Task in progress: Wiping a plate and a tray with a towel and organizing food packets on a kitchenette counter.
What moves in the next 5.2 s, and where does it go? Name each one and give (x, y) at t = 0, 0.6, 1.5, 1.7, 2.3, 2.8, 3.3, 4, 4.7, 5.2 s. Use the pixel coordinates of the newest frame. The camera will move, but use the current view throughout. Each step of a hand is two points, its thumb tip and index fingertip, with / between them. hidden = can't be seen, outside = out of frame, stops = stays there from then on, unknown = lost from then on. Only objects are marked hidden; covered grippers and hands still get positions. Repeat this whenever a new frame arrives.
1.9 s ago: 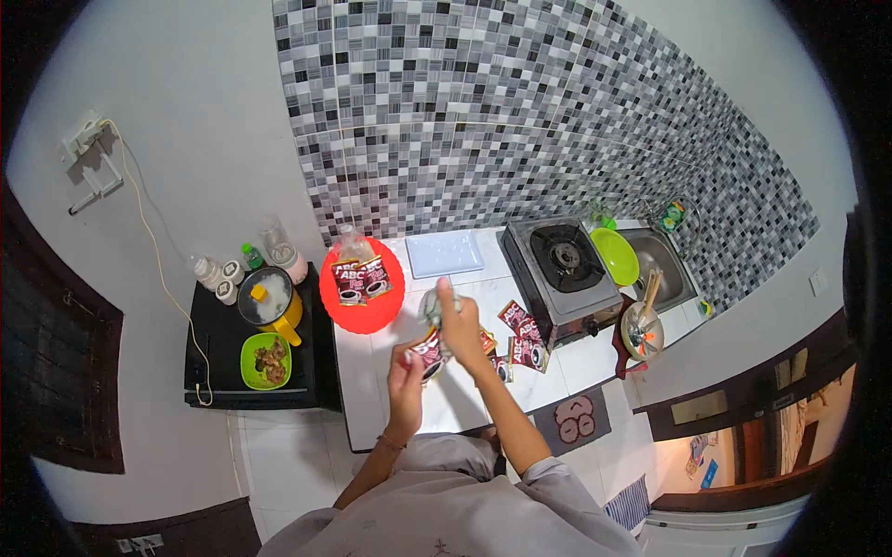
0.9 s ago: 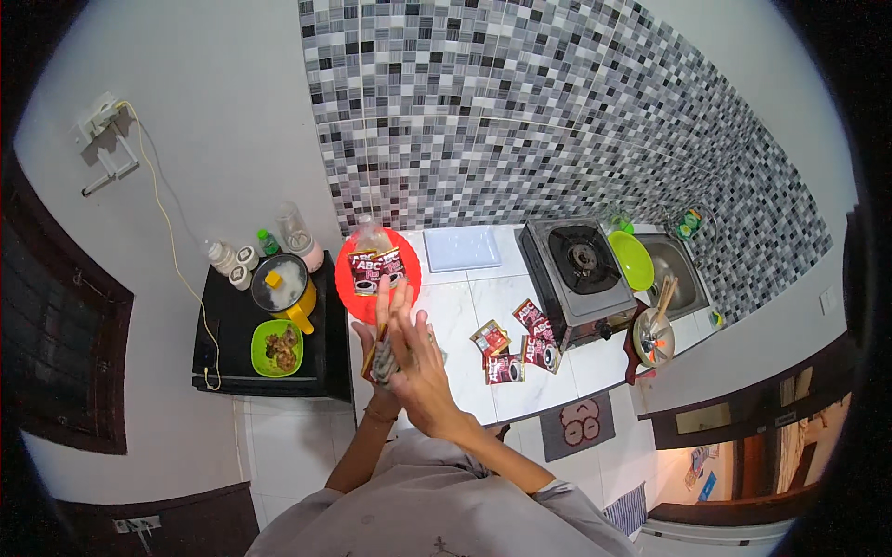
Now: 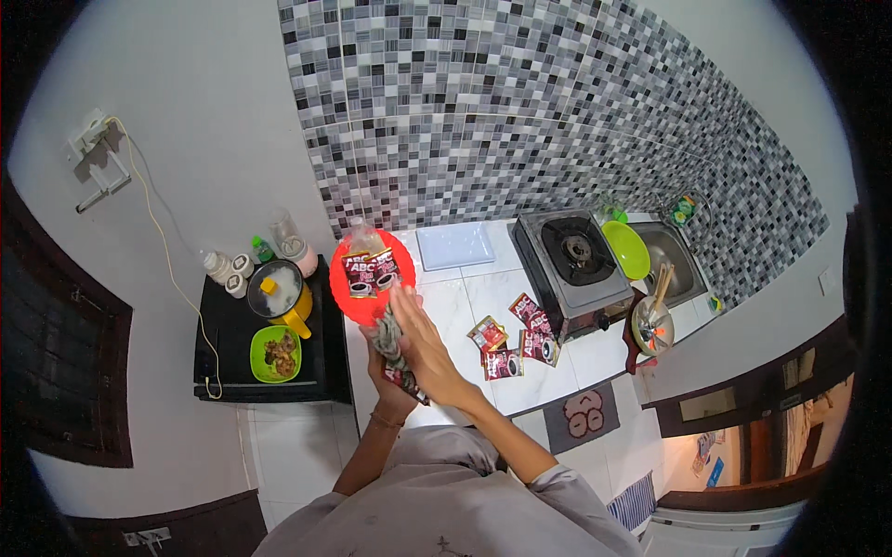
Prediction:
green checkered towel: (389, 341) (406, 382) (423, 317) (413, 324) (442, 384) (437, 379) stops
maroon ABC coffee sachet: (406, 382) (375, 344) (428, 357) (425, 357) (418, 358) (400, 344) (394, 276) (385, 274) stops
left hand: (360, 333)/(396, 295) (342, 315)/(388, 296) (419, 355)/(428, 334) (404, 346)/(418, 325) (401, 352)/(419, 346) (385, 347)/(385, 334) (372, 344)/(365, 329) (393, 318)/(382, 300) (387, 299)/(373, 275) (382, 291)/(369, 268)
right hand: (396, 342)/(392, 293) (405, 391)/(398, 347) (436, 303)/(417, 282) (425, 321)/(425, 287) (441, 358)/(443, 340) (409, 345)/(413, 335) (405, 273)/(416, 275) (395, 271)/(400, 265) stops

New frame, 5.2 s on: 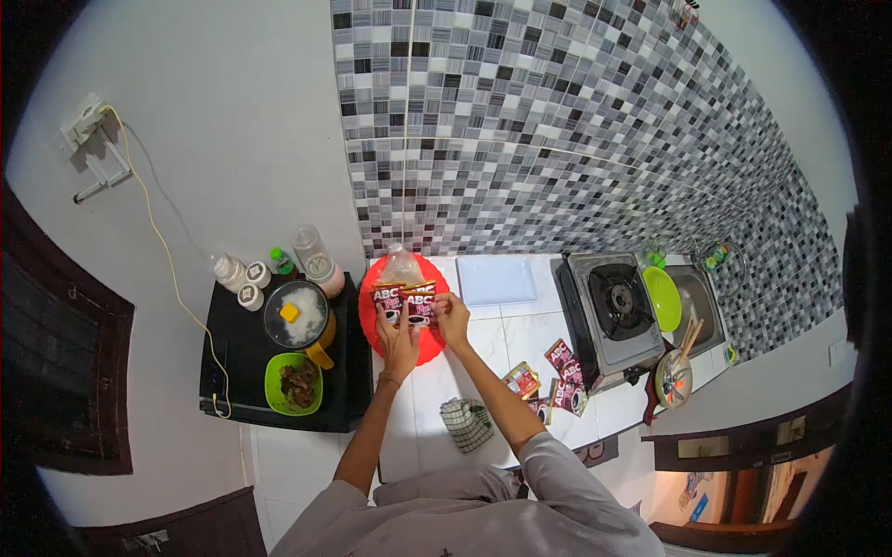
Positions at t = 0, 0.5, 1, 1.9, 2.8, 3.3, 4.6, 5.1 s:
green checkered towel: (466, 423) (466, 423) (466, 423) (466, 423) (457, 422) (476, 423) (516, 377) (451, 464)
maroon ABC coffee sachet: (559, 354) (559, 354) (559, 354) (532, 346) (417, 403) (456, 390) (482, 440) hidden
left hand: (417, 326)/(405, 300) (417, 340)/(408, 315) (417, 387)/(408, 363) (412, 427)/(407, 409) (402, 396)/(412, 386) (444, 406)/(455, 381) (454, 436)/(484, 394) (393, 392)/(445, 356)
right hand: (436, 300)/(438, 297) (443, 306)/(447, 296) (536, 371)/(541, 360) (539, 343)/(532, 349) (464, 427)/(467, 409) (470, 422)/(491, 414) (517, 365)/(500, 374) (451, 479)/(445, 429)

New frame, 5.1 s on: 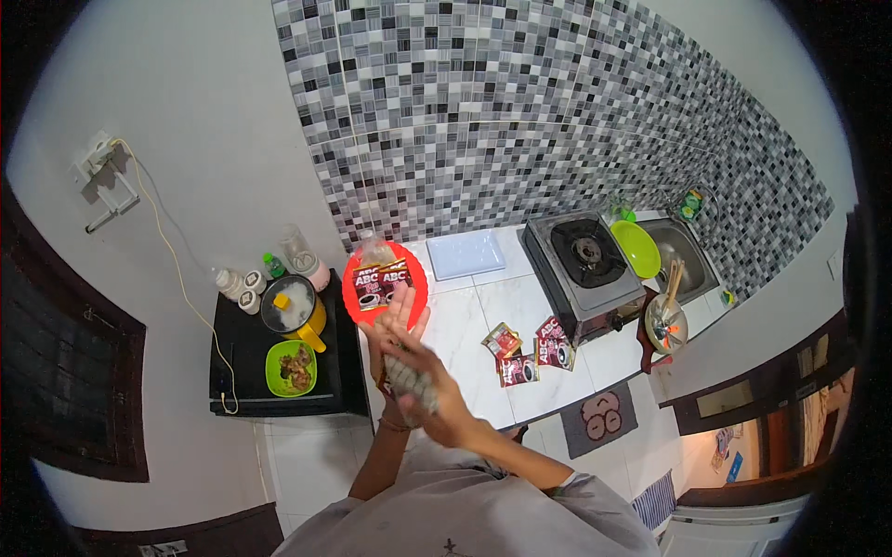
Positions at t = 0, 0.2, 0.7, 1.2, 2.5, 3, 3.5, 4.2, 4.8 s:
green checkered towel: (408, 380) (404, 371) (407, 376) (419, 374) (454, 376) (441, 388) stops
maroon ABC coffee sachet: hidden hidden hidden (391, 376) (417, 367) (415, 365) (400, 308) (398, 287) (397, 296)
left hand: (356, 323)/(399, 291) (354, 336)/(394, 293) (365, 351)/(382, 295) (322, 349)/(345, 286) (409, 359)/(410, 353) (415, 363)/(409, 347) (420, 389)/(406, 378) (432, 392)/(410, 378) (432, 393)/(410, 381)
right hand: (403, 385)/(396, 342) (390, 383)/(392, 315) (394, 382)/(396, 317) (400, 384)/(403, 336) (441, 373)/(456, 365) (421, 377)/(433, 358) (415, 310)/(417, 303) (408, 293)/(416, 284) (398, 315)/(396, 309)

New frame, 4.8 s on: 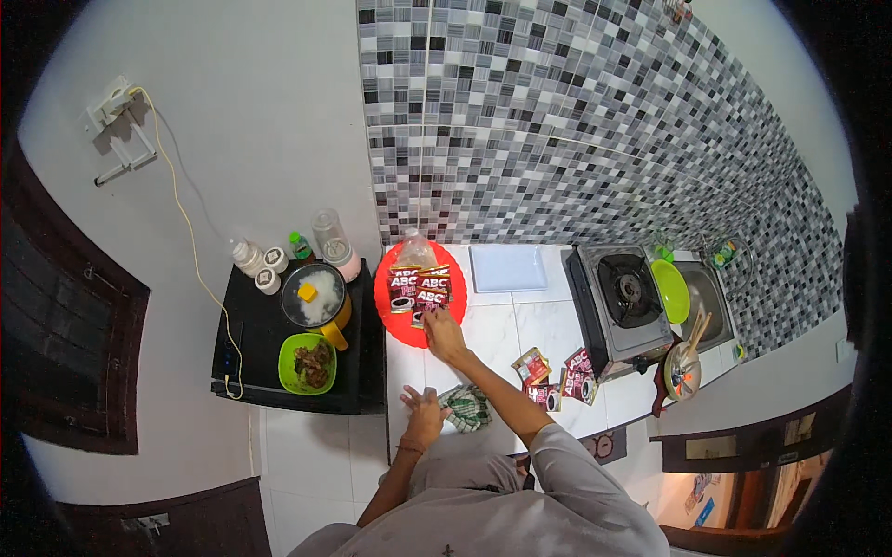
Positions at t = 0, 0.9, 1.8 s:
right hand: (427, 324)/(425, 318) (423, 308)/(438, 296) (467, 331)/(475, 334)

